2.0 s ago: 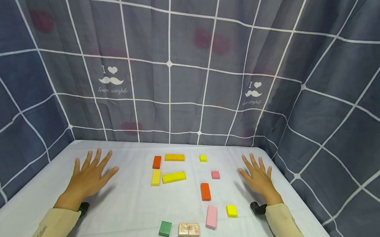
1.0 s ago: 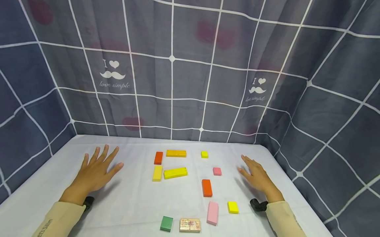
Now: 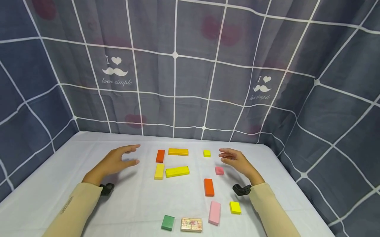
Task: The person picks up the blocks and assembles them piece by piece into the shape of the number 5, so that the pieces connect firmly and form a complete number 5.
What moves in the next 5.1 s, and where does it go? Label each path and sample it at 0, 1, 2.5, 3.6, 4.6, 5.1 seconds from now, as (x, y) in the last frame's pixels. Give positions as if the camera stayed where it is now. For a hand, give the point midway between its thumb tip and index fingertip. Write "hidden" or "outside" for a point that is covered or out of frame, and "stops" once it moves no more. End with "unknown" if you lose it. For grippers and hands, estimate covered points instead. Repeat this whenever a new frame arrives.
red-orange rectangular block: (160, 156) (160, 156) (161, 155) (166, 155) (169, 154) (169, 154)
left hand: (137, 155) (146, 151) (156, 156) (162, 156) (165, 155) (165, 155)
right hand: (220, 156) (201, 153) (185, 151) (189, 154) stops

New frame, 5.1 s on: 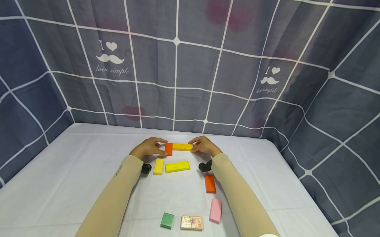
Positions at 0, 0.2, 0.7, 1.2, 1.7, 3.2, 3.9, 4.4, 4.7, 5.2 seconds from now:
small yellow square block: hidden hidden hidden hidden (208, 149) (205, 147) (198, 148) stops
left hand: (164, 150) (164, 150) (164, 149) (160, 153) (156, 166) stops
right hand: (189, 149) (189, 149) (189, 147) (190, 144) (201, 140) (206, 148) (199, 148) (197, 149) stops

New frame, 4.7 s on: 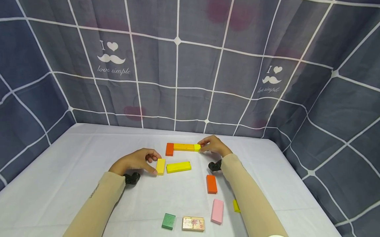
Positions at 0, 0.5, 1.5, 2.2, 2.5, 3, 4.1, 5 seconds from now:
pale yellow rectangular block: (160, 167) (160, 167) (160, 167) (160, 166) (161, 166) (165, 164) (168, 162) (169, 161)
left hand: (156, 168) (156, 168) (155, 168) (155, 168) (156, 168) (160, 166) (164, 164) (164, 163)
right hand: (198, 149) (198, 146) (183, 151) (180, 165) (181, 168) (185, 167) (187, 164) (187, 165)

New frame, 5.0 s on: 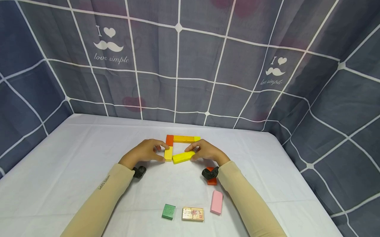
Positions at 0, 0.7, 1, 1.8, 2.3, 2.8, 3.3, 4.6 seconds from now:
right hand: (187, 158) (187, 155) (187, 155) (187, 157) (187, 157) (191, 151) (206, 149) (222, 159)

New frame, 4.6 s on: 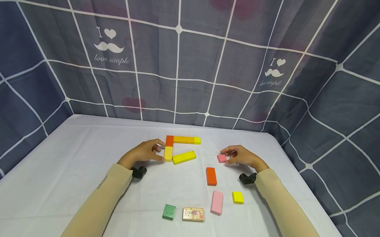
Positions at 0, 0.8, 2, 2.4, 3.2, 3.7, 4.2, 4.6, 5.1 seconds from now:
small pink square block: (222, 159) (218, 157) (203, 157) stops
right hand: (222, 160) (219, 159) (204, 159) (203, 159) (201, 160) (201, 161) (201, 161) (202, 160) (209, 165)

